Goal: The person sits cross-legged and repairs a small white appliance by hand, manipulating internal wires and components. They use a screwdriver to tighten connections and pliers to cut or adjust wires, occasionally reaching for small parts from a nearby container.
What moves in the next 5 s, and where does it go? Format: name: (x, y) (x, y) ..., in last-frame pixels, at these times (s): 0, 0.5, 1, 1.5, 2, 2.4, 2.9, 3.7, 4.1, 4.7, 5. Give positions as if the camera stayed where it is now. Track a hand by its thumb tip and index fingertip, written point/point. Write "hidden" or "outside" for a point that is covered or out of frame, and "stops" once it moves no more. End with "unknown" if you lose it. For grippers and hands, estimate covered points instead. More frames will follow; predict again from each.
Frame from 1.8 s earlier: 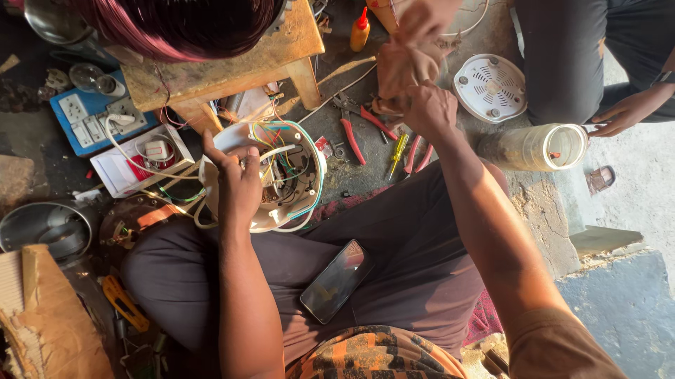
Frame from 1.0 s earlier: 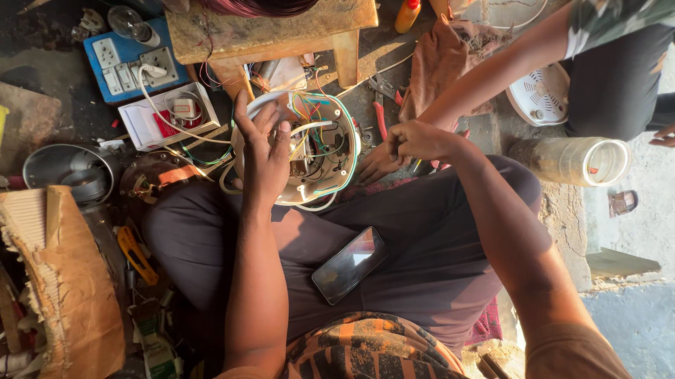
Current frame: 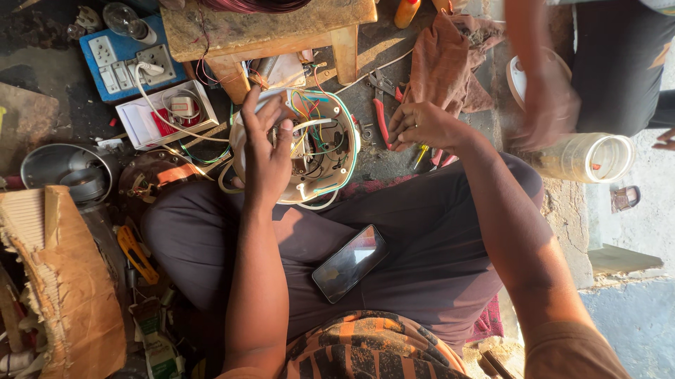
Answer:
white and teal appliance housing: (302, 145) (301, 144) (299, 144) (299, 145) (298, 145) (299, 144) (277, 144) (300, 147) (308, 149) (295, 148) (295, 148)
brown cloth rag: (447, 63) (447, 63) (447, 63) (447, 63) (453, 57) (451, 61) (435, 77) stops
small brass part: hidden hidden hidden hidden hidden hidden hidden (412, 80) (393, 94) (354, 125) (358, 145)
left hand: (289, 119)/(256, 86) (295, 123)/(261, 85) (297, 125)/(258, 84) (299, 127)/(259, 87) (299, 126)/(257, 85) (300, 125)/(260, 84) (261, 119)/(218, 92) (290, 121)/(250, 84) (305, 126)/(270, 91) (354, 147)/(348, 126) (365, 157)/(353, 140)
right hand: (402, 137)/(393, 130) (394, 177)/(384, 174) (398, 176)/(383, 171) (404, 157)/(398, 155) (428, 96)/(432, 90) (385, 113)/(402, 91) (392, 101)/(393, 96) (405, 92)/(399, 79) (395, 98)/(400, 73) (371, 143)/(377, 121) (367, 156)/(371, 115)

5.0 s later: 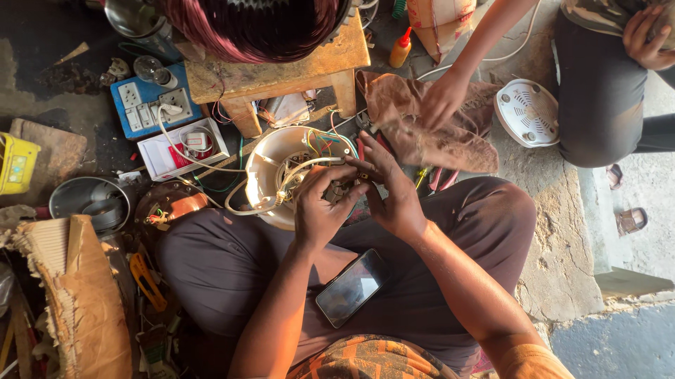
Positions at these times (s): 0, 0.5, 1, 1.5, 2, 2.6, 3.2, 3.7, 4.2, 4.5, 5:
small brass part: (356, 174) (357, 175) (353, 178) (375, 157) hidden hidden (366, 160) (362, 166) stops
left hand: (363, 185)/(352, 169) (352, 179)/(350, 175) (344, 179)/(345, 181) (260, 165)/(256, 153) (229, 162)/(225, 153) (241, 157)/(238, 148) (245, 157)/(242, 148) (254, 157)/(250, 148) stops
right hand: (366, 183)/(367, 147) (361, 182)/(366, 167) (358, 185)/(362, 171) (384, 165)/(389, 160) (389, 159)/(395, 151) (443, 127)/(445, 117) (378, 162)/(371, 155) (369, 171)/(361, 168) (371, 172)/(362, 167) stops

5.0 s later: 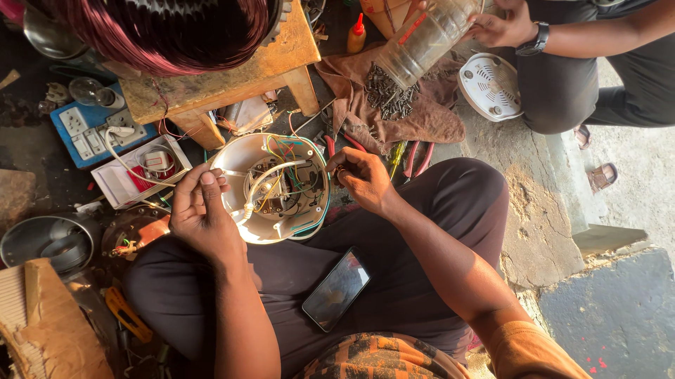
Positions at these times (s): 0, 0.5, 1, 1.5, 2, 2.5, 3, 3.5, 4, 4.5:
white and teal appliance housing: (270, 188) (270, 188) (270, 188) (270, 188) (270, 188) (270, 188) (275, 195) (234, 169) (229, 185) (232, 191)
small red packet: hidden hidden hidden hidden hidden hidden hidden (318, 149) (332, 168) (336, 170)
left hand: (208, 176)/(206, 167) (207, 175)/(205, 167) (207, 175)/(204, 168) (203, 174)/(201, 167) (201, 173)/(196, 165) (197, 172)/(194, 165) (235, 164)/(210, 147) (184, 175)/(170, 163) (182, 168)/(170, 156) (188, 172)/(173, 153)
right hand: (342, 176)/(328, 171) (342, 178)/(331, 175) (344, 176)/(335, 173) (368, 168)/(356, 144) (391, 123)/(396, 94) (410, 111)/(402, 84) (399, 133)/(379, 105) (387, 135)/(381, 117) (358, 176)/(334, 180) (343, 142)/(341, 151)

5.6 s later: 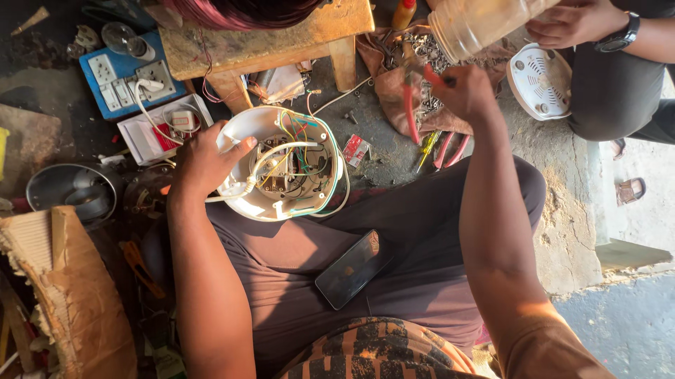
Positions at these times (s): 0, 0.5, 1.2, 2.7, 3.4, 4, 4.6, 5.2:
brown cloth rag: (427, 84) (427, 84) (427, 84) (427, 84) (427, 84) (427, 84) (440, 81) (444, 81)
red-handled cutting pliers: (418, 88) (376, 137) (370, 127) (383, 131) stops
left hand: (253, 142)/(228, 126) (255, 138)/(230, 124) (247, 138)/(228, 117) (413, 202)/(413, 187) (413, 218)/(400, 194) (417, 218)/(384, 192) (399, 199)/(385, 178) (376, 160)/(373, 144)
right hand: (434, 90)/(439, 81) (390, 140)/(392, 124) (386, 128)/(391, 114) (444, 144)/(439, 133) (432, 152)/(413, 143) (419, 140)/(405, 112) (418, 139)/(412, 96) (393, 143)/(378, 115)

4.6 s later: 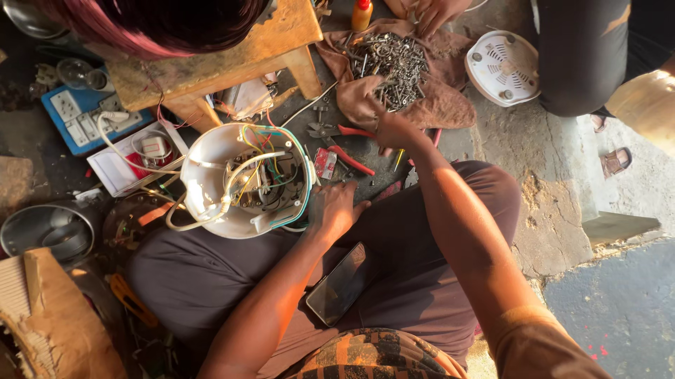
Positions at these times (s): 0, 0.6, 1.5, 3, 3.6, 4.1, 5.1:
brown cloth rag: (399, 80) (399, 81) (388, 74) (377, 82) stops
small metal screw: hidden hidden hidden (460, 55) (400, 109) hidden hidden
left hand: (369, 204)/(354, 184) (341, 167)/(338, 152) (354, 170)/(356, 161) (380, 197)/(380, 185) (167, 135)/(156, 124) (172, 132)/(159, 123) (172, 127)/(160, 121)
right hand: (385, 140)/(374, 97) (357, 148)/(339, 121) (401, 36)/(403, 27) (476, 51)/(489, 17) (402, 90)/(410, 86) (454, 55)/(452, 46) (404, 69)/(406, 64)

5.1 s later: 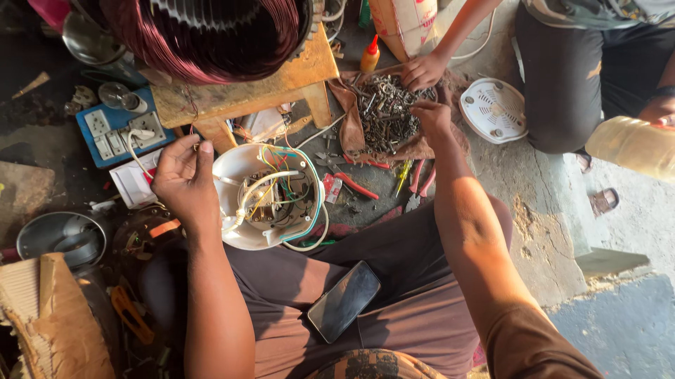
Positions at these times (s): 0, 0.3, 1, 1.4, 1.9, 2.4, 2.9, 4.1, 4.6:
small metal screw: hidden hidden hidden hidden hidden (350, 161) (343, 157) (323, 162) (314, 171)
left hand: (208, 145)/(198, 139) (210, 145)/(199, 140) (208, 144)/(196, 138) (207, 145)/(195, 139) (334, 159)/(348, 154) (349, 170)/(351, 168) (337, 165)/(342, 161) (176, 145)/(191, 143) (250, 160)/(236, 170)
right hand: (410, 106)/(412, 102) (404, 104)/(411, 109) (418, 90)/(420, 98) (413, 84)/(419, 97) (397, 128)/(396, 126) (357, 155)/(355, 153) (350, 152)/(347, 139) (329, 162)/(330, 149) (321, 172)/(318, 162)

